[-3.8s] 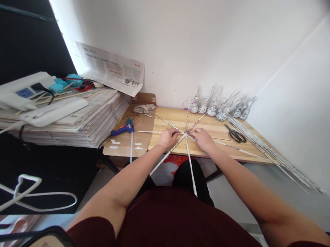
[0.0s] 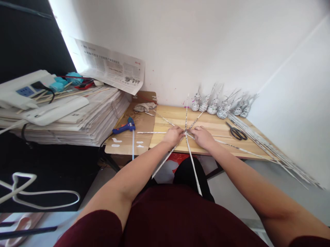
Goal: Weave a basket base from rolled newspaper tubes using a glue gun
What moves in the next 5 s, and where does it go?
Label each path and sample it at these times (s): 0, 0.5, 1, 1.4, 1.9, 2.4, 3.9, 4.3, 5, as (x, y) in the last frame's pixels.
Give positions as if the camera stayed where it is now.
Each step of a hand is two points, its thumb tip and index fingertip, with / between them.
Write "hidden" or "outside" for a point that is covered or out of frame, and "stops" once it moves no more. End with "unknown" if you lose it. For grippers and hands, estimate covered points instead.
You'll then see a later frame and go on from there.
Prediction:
right hand: (194, 133)/(187, 130) (192, 130)/(186, 129) (189, 131)/(187, 131) (189, 131)/(187, 131) (189, 130)/(187, 131) (189, 130)/(186, 131) (193, 134)/(189, 134) (201, 136)/(197, 136) (200, 133)/(197, 134)

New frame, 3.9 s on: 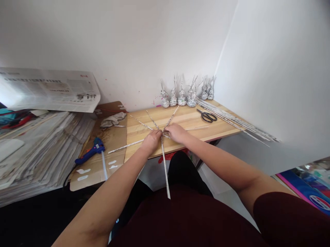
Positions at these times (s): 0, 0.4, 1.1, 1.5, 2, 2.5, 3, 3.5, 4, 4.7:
right hand: (167, 132)/(165, 134) (175, 132)/(173, 132) (173, 130)/(171, 131) (168, 135)/(169, 135) (167, 132)/(166, 132) (164, 134)/(166, 135) (164, 138)/(165, 138) (163, 132)/(163, 132) (165, 129)/(162, 129) (165, 129)/(165, 129)

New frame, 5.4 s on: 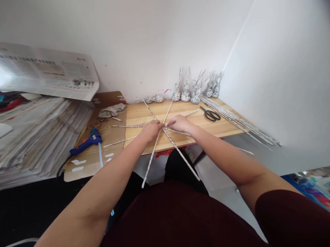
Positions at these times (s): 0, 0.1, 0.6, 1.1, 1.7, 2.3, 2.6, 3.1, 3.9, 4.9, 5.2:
right hand: (169, 127)/(167, 126) (169, 127)/(167, 126) (172, 131)/(172, 132) (172, 135)/(175, 133) (173, 127)/(173, 129) (169, 127)/(169, 126) (169, 127)/(168, 126) (168, 128)/(168, 132) (167, 130)/(166, 132) (166, 131)/(166, 130) (169, 130)/(166, 129)

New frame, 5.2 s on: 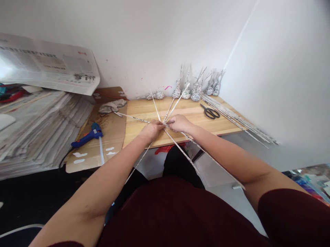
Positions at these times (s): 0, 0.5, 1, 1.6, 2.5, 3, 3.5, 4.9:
left hand: (162, 128)/(166, 128) (161, 126)/(164, 126) (162, 123)/(165, 123) (163, 123)/(166, 123) (160, 127)/(163, 127) (154, 127)/(160, 126) (155, 124)/(156, 125) (156, 125)/(156, 126)
right hand: (169, 126)/(165, 126) (164, 128)/(166, 128) (166, 128)/(167, 130) (168, 130)/(166, 129) (165, 129)/(165, 129) (164, 129)/(165, 128) (165, 128)/(163, 127) (162, 127)/(162, 127)

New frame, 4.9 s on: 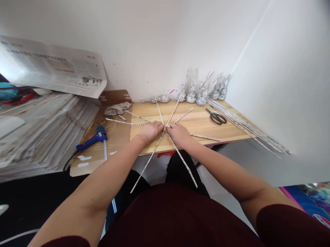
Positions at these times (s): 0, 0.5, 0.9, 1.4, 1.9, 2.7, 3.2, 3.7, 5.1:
left hand: (161, 130)/(161, 130) (158, 128)/(157, 130) (161, 131)/(160, 130) (160, 130)/(159, 130) (161, 131)/(160, 131) (161, 132)/(162, 130) (160, 129)/(165, 125) (163, 131)/(167, 128) (163, 132)/(168, 132)

